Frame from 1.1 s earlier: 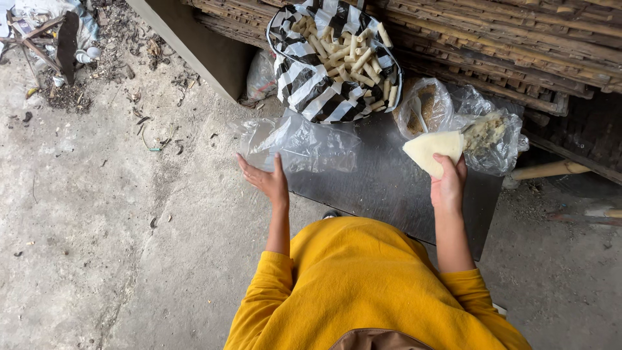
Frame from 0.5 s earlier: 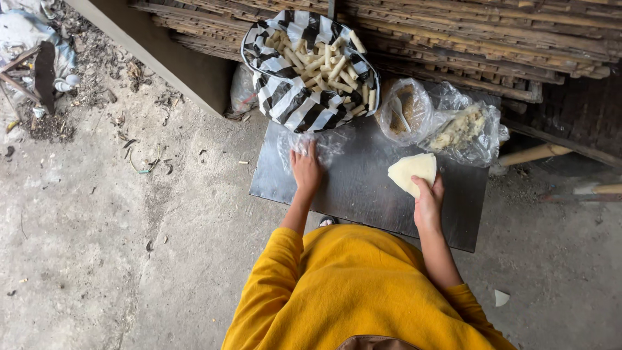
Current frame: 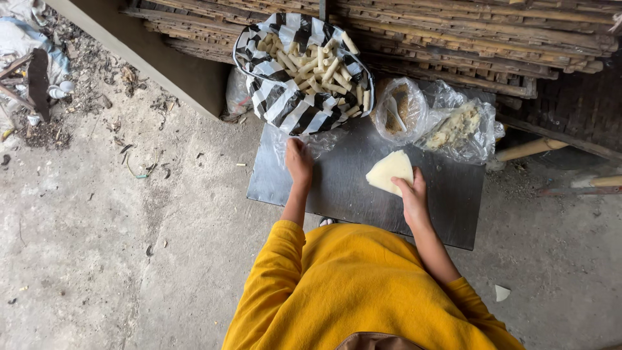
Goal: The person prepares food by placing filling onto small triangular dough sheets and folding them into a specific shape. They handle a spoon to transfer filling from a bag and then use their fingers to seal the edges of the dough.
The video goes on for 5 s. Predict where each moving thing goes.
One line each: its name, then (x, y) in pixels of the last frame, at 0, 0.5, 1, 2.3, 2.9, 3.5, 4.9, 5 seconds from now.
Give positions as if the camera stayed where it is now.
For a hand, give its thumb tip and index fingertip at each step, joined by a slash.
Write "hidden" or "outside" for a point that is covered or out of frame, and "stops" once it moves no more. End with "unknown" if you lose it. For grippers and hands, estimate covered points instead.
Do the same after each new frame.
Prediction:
stack of triangular dough sheets: (391, 172) (389, 171) (399, 178) (346, 166) (346, 166) (343, 167) stops
single triangular dough sheet: hidden hidden hidden hidden (353, 175) (396, 181) stops
left hand: (306, 144)/(301, 144) (315, 145)/(311, 138) (315, 147)/(310, 142) (327, 176)/(325, 171) (339, 173)/(328, 168) (376, 179)/(369, 172) (385, 183)/(380, 175) (385, 183)/(380, 176)
right hand: (394, 177)/(400, 167) (391, 179)/(397, 167) (400, 186)/(407, 175) (343, 179)/(346, 174) (356, 162)/(353, 163) (404, 187)/(404, 174) (424, 180)/(409, 166) (423, 184)/(407, 167)

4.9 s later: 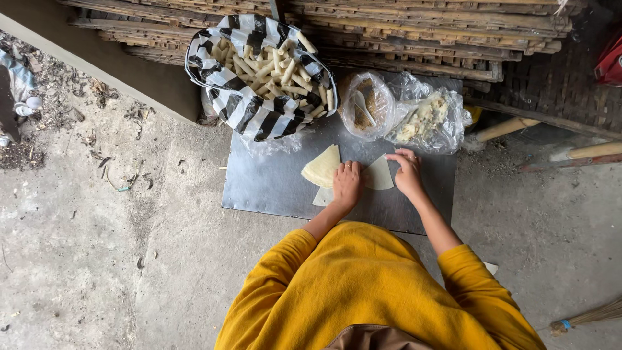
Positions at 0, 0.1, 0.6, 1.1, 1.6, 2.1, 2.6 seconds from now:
right hand: (404, 169)/(388, 157) (403, 174)/(386, 159) (402, 176)/(389, 160) (399, 180)/(383, 157) (402, 181)/(385, 158) (406, 182)/(388, 172) (406, 176)/(389, 163)

